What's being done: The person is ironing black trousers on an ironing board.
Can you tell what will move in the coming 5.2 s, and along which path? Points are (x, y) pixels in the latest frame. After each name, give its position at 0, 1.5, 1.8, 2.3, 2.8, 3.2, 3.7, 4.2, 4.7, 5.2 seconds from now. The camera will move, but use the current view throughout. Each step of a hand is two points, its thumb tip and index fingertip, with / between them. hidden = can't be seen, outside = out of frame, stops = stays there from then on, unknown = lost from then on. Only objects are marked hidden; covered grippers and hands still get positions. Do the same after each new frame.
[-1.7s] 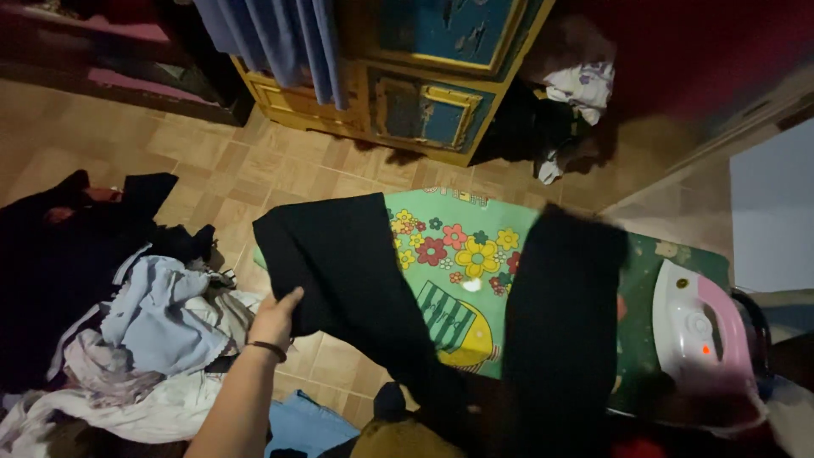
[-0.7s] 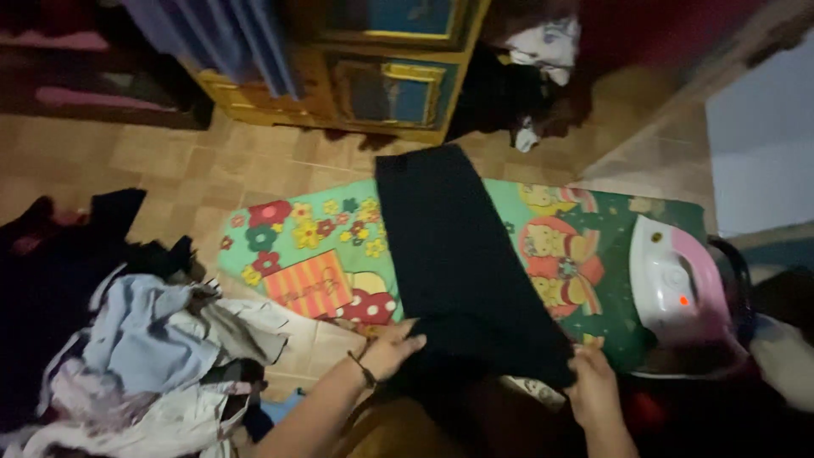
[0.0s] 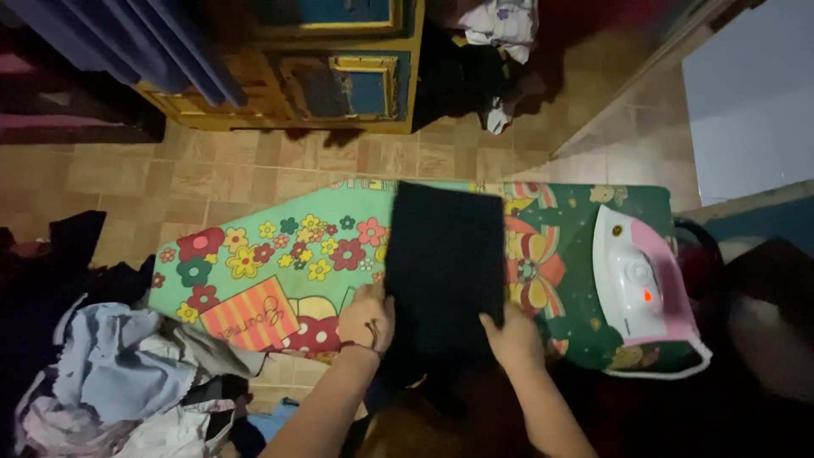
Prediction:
black trousers: (445, 280) (440, 288) (433, 284) (438, 300) (440, 285) (448, 278) (457, 278) (435, 265) (426, 262) (418, 272)
pink and white iron: (640, 282) (464, 267) (458, 263) (428, 261) (471, 280) (608, 260) (622, 260) stops
left hand: (391, 298)/(378, 294) (386, 286)/(381, 277) (385, 287)/(379, 280) (385, 286)/(380, 276) (384, 283)/(380, 276) (384, 286)/(379, 280) (393, 269)/(385, 253) (386, 173)/(380, 161) (367, 326)/(351, 332) (340, 318)/(331, 328)
right hand: (482, 314)/(507, 301) (463, 269)/(487, 258) (454, 253)/(482, 244) (420, 249)/(444, 238) (476, 276)/(504, 263) (605, 245)/(626, 254) (523, 238)/(538, 238) (468, 244)/(501, 198) (477, 352)/(492, 351) (481, 345)/(487, 342)

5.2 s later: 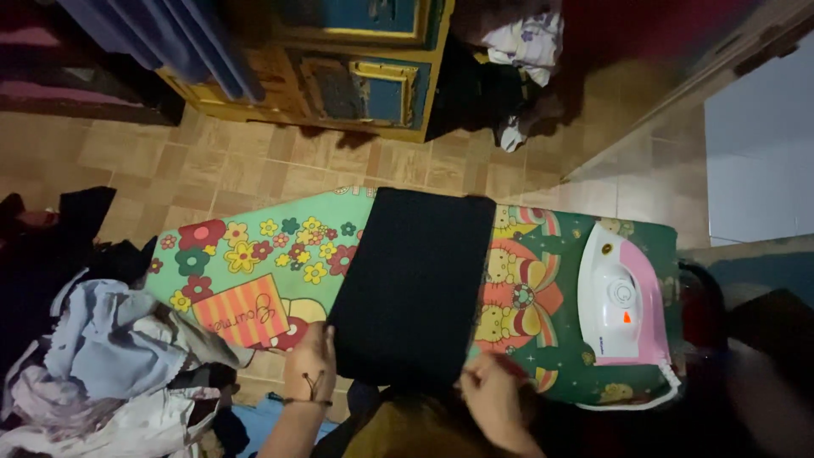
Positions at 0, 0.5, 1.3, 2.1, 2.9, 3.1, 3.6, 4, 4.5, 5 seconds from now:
black trousers: (413, 288) (406, 295) (386, 296) (395, 309) (391, 310) (389, 305) (390, 305) (390, 303) (403, 292) (404, 290)
pink and white iron: (621, 299) (582, 290) (433, 289) (379, 287) (372, 280) (393, 233) (389, 251) (421, 244) (513, 283) (615, 303)
left hand: (330, 329)/(321, 338) (324, 322)/(319, 330) (316, 319)/(313, 332) (319, 320)/(315, 331) (314, 322)/(312, 328) (314, 320)/(312, 328) (313, 319)/(313, 329) (311, 320)/(311, 332) stops
right hand: (471, 367)/(477, 365) (586, 308)/(598, 290) (438, 287)/(468, 282) (375, 279)/(404, 266) (363, 268)/(394, 255) (375, 221)/(406, 216) (376, 253)/(407, 244) (405, 241)/(434, 236) (515, 283)/(541, 297) (465, 327)/(492, 333)

